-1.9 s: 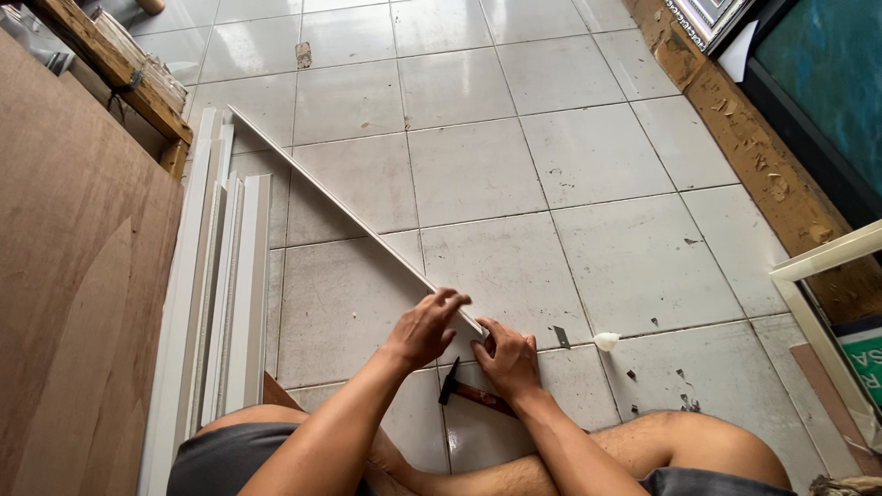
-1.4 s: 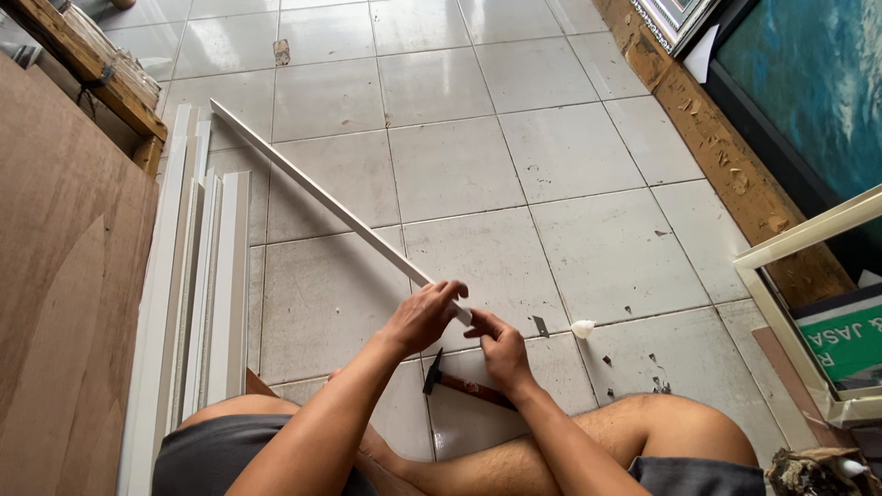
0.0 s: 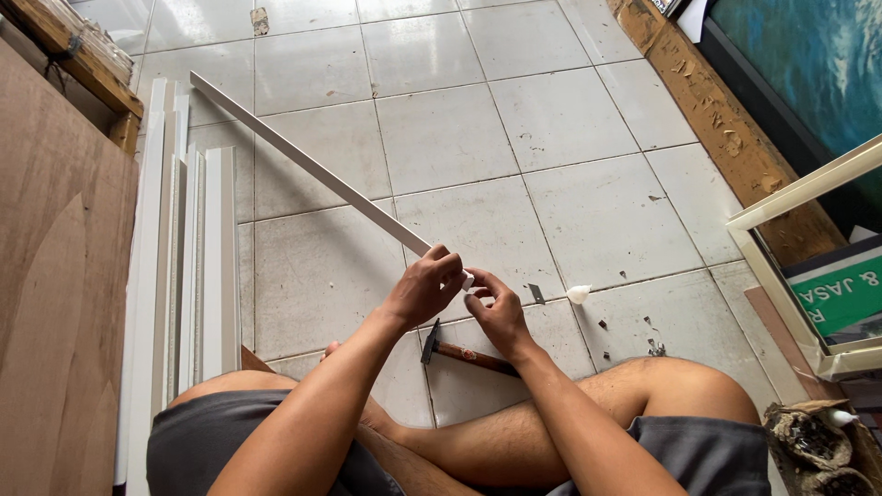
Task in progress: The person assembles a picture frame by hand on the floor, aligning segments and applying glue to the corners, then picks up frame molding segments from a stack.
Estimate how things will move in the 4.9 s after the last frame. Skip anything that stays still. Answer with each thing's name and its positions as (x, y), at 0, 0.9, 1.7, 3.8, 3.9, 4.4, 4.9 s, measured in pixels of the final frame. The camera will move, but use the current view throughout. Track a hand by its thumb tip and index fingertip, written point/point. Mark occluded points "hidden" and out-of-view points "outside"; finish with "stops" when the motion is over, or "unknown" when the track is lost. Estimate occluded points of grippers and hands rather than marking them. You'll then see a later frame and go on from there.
left hand: (461, 278)/(452, 280) (427, 279)/(420, 270) (461, 363)/(476, 325) outside/(173, 494) (200, 465)/(200, 465) (236, 371)/(228, 364) (268, 356)/(242, 336)
right hand: (467, 298)/(463, 269) (463, 283)/(471, 289) (491, 322)/(481, 290) (807, 250)/(776, 253) (768, 267)/(745, 270) (266, 305)/(266, 308) (265, 320)/(272, 332)

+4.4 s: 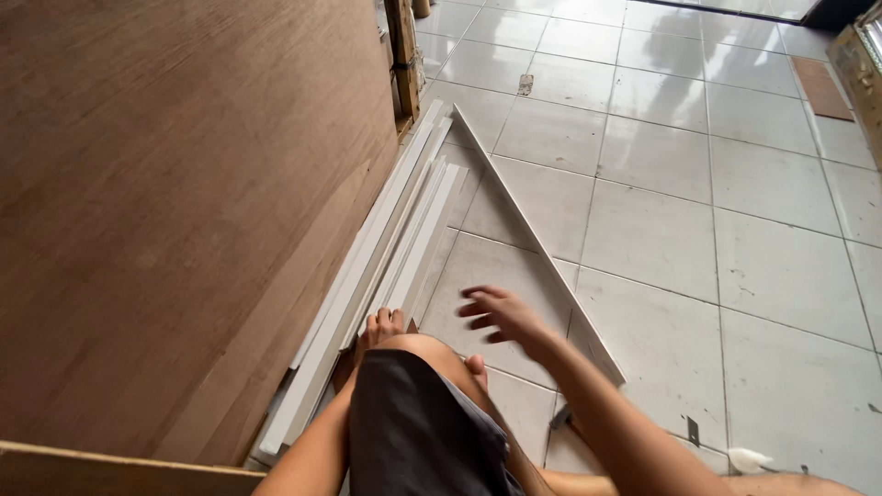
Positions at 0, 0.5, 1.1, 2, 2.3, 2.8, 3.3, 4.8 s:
long white frame molding: (537, 242) (537, 242) (537, 242) (537, 242) (544, 227) (559, 225) stops
short white frame molding: (429, 244) (429, 244) (462, 246) (733, 242) (757, 328) (751, 297) (750, 297) (733, 301)
left hand: (403, 328)/(400, 320) (425, 331)/(415, 305) (422, 316)/(415, 314) (644, 268)/(656, 229) (645, 387)/(656, 365) (660, 370)/(678, 345) (654, 369)/(672, 344) (663, 362)/(658, 355)
right hand: (475, 293)/(466, 295) (434, 302)/(428, 314) (475, 296)/(462, 309) (725, 352)/(721, 355) (697, 375)/(699, 383) (684, 343)/(673, 364) (683, 364)/(680, 371) (688, 374)/(681, 367)

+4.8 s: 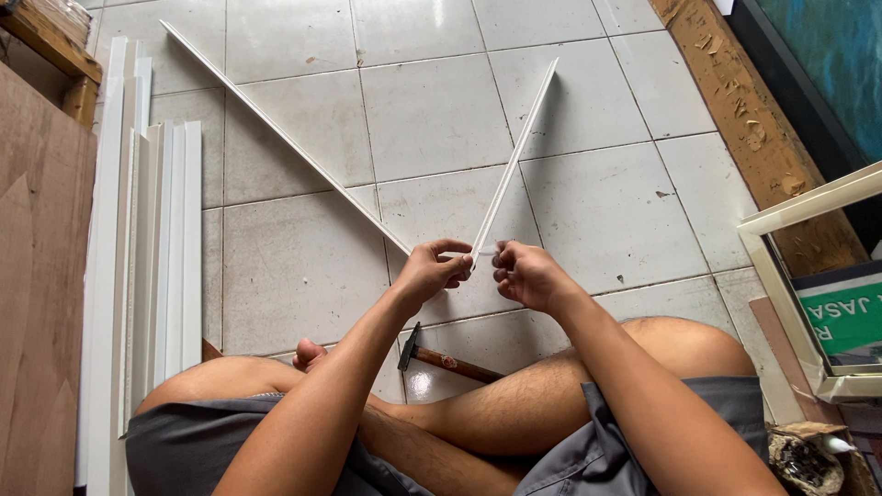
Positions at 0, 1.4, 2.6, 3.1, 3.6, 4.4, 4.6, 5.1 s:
long white frame molding: (303, 154) (315, 158) (314, 157) (320, 160) (324, 157) (332, 162) stops
short white frame molding: (514, 161) (544, 163) (543, 160) (543, 165) (551, 160) (545, 163) stops
left hand: (474, 257)/(472, 249) (461, 271)/(462, 259) (460, 272)/(463, 259) (461, 273)/(464, 259) (464, 267)/(464, 254) stops
right hand: (501, 256)/(496, 249) (478, 256)/(486, 271) (504, 242)/(495, 225) (484, 250)/(476, 250) (483, 244)/(476, 240) (488, 251)/(498, 237) (483, 247)/(498, 260) (488, 248)/(488, 271)

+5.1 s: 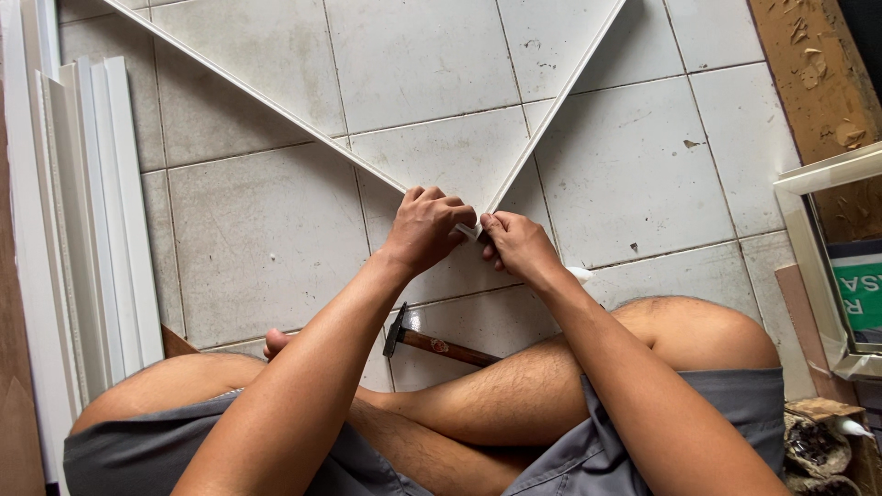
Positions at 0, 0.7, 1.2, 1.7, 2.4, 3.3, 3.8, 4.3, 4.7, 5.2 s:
short white frame molding: (554, 106) (556, 105) (561, 101) stops
small white glue bottle: (580, 274) (580, 274) (580, 274) (580, 274) (511, 255) (499, 251) (496, 255) (489, 264) (483, 266) (511, 237)
left hand: (461, 238)/(469, 224) (464, 238)/(474, 214) (463, 238)/(493, 221) (467, 240)/(485, 233) (466, 240)/(482, 233) (462, 239)/(486, 233) (462, 238)/(484, 234) stops
right hand: (484, 214)/(483, 241) (483, 214)/(481, 240) (489, 229)/(481, 251) (539, 255)/(567, 230) (511, 262)/(509, 251) (482, 260)/(494, 247) (482, 266)/(493, 250) (481, 279)/(495, 281) (472, 281)/(490, 278) (498, 250)/(492, 253)

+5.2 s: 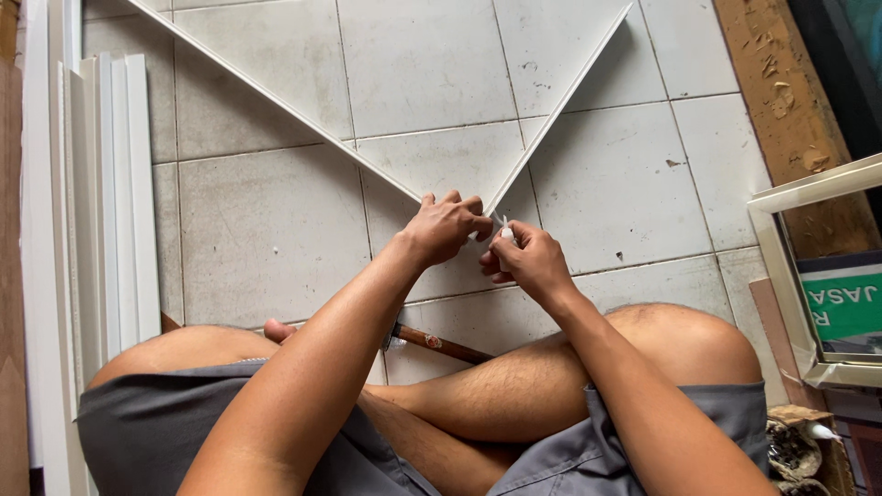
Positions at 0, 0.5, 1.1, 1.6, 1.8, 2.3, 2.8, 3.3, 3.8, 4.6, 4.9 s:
small white glue bottle: (506, 236) (529, 229) (529, 232) (534, 234) (543, 228) (521, 222) (513, 240) (490, 262) (481, 264) stops
right hand: (493, 247)/(487, 251) (531, 201)/(516, 203) (540, 202)/(520, 211) (536, 197)/(530, 225) (550, 193)/(540, 234) (503, 225)/(500, 211) (497, 248)/(500, 247) (479, 265)/(490, 289) (458, 272)/(492, 283) (462, 272)/(487, 275) (462, 272)/(487, 277)

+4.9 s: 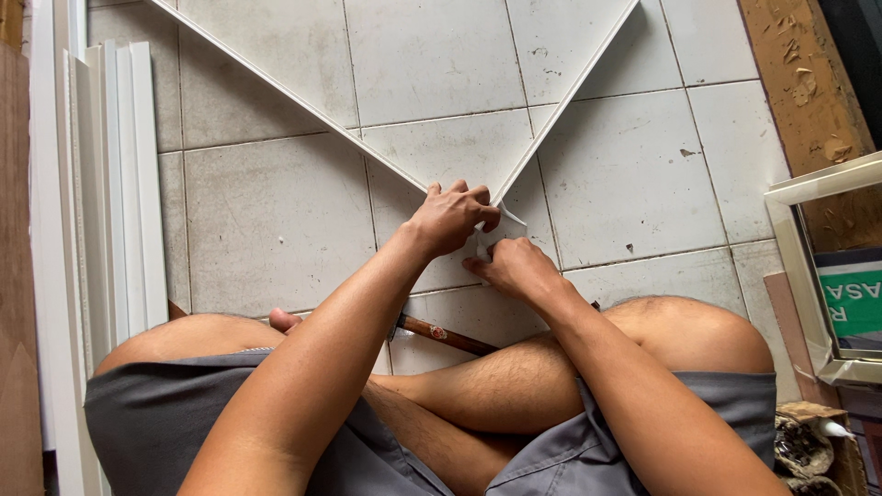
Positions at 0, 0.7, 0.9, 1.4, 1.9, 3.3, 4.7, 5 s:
small white glue bottle: (482, 252) (482, 250) (481, 250) (482, 249) (482, 249) (484, 249) (549, 203) (549, 203)
right hand: (467, 263)/(493, 268) (468, 262)/(491, 267) (468, 262)/(490, 268) (465, 259)/(489, 268) (489, 268)/(480, 266) (468, 258)/(490, 277) (478, 228)/(506, 231) (483, 228)/(506, 232)

